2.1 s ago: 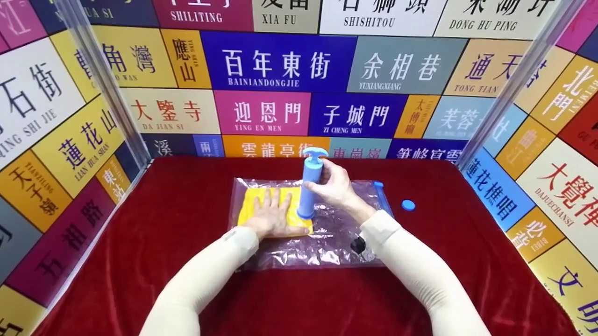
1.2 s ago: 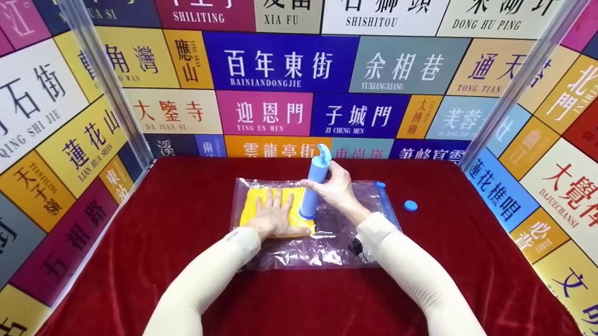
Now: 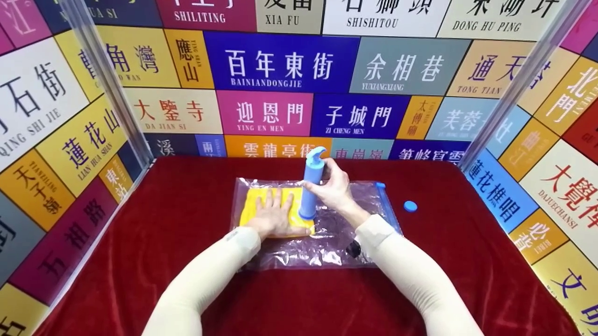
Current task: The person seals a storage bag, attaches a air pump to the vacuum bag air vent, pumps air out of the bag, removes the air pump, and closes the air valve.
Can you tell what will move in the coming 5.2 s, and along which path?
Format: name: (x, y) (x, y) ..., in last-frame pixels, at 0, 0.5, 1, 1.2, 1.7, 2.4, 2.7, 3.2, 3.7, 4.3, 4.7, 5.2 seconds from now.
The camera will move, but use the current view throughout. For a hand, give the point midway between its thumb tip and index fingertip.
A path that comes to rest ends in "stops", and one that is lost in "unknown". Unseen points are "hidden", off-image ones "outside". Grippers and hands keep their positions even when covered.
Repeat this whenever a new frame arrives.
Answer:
right hand: (314, 170) (312, 171) (313, 170) (312, 171) (314, 174) (318, 173) (316, 176) (315, 174) (315, 166) (320, 157) (323, 154) (318, 156)

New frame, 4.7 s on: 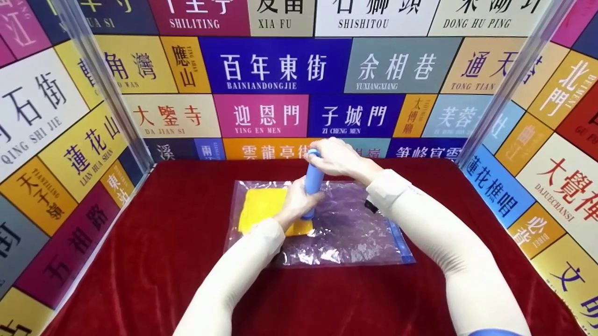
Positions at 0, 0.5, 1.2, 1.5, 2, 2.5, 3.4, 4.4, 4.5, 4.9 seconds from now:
right hand: (318, 154) (313, 156) (318, 149) (319, 141) (324, 122) (327, 98) (318, 91) (308, 146) (308, 149) (308, 153)

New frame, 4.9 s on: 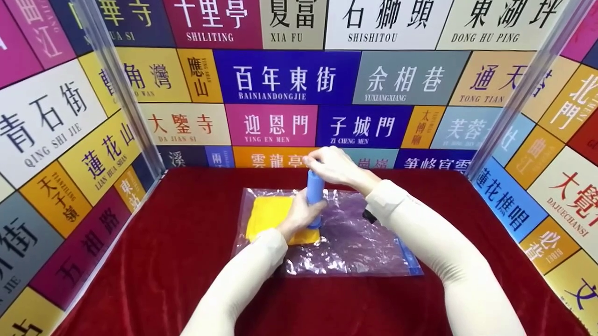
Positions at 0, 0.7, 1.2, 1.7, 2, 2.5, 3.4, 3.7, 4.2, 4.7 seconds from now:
right hand: (316, 162) (318, 153) (323, 133) (332, 109) (336, 97) (335, 102) (321, 139) (320, 149) (318, 158) (316, 159)

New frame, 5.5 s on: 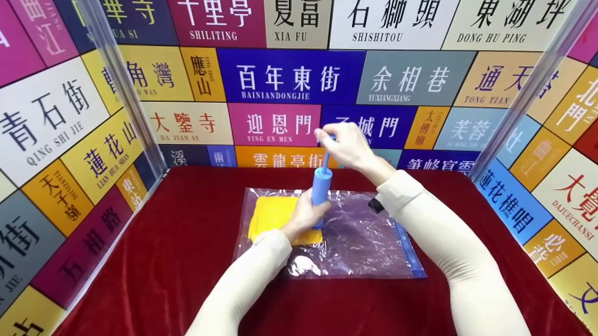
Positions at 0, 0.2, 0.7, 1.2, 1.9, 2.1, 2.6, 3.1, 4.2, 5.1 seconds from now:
right hand: (330, 136) (333, 127) (334, 107) (340, 97) (333, 121) (330, 130) (326, 147) (319, 158) (333, 126) (346, 104)

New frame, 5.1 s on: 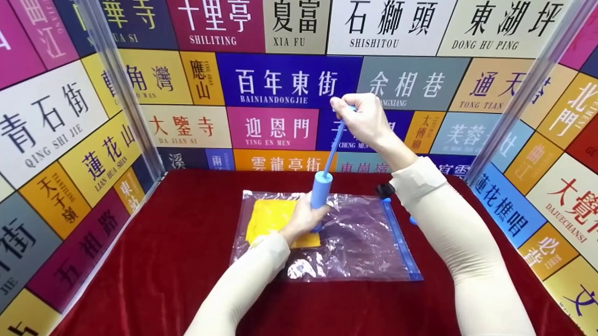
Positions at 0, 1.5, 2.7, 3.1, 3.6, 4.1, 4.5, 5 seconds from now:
right hand: (343, 108) (321, 164) (328, 127) (335, 106) (332, 110) (321, 142) (318, 159) (316, 163)

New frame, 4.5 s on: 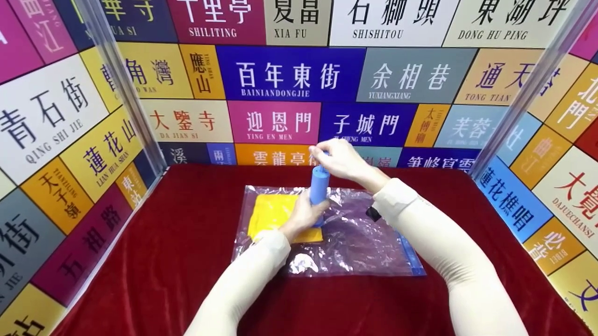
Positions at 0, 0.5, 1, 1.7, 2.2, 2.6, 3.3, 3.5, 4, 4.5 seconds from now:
right hand: (320, 153) (318, 157) (324, 138) (339, 97) (334, 103) (324, 132) (319, 156) (318, 157) (331, 115) (338, 96)

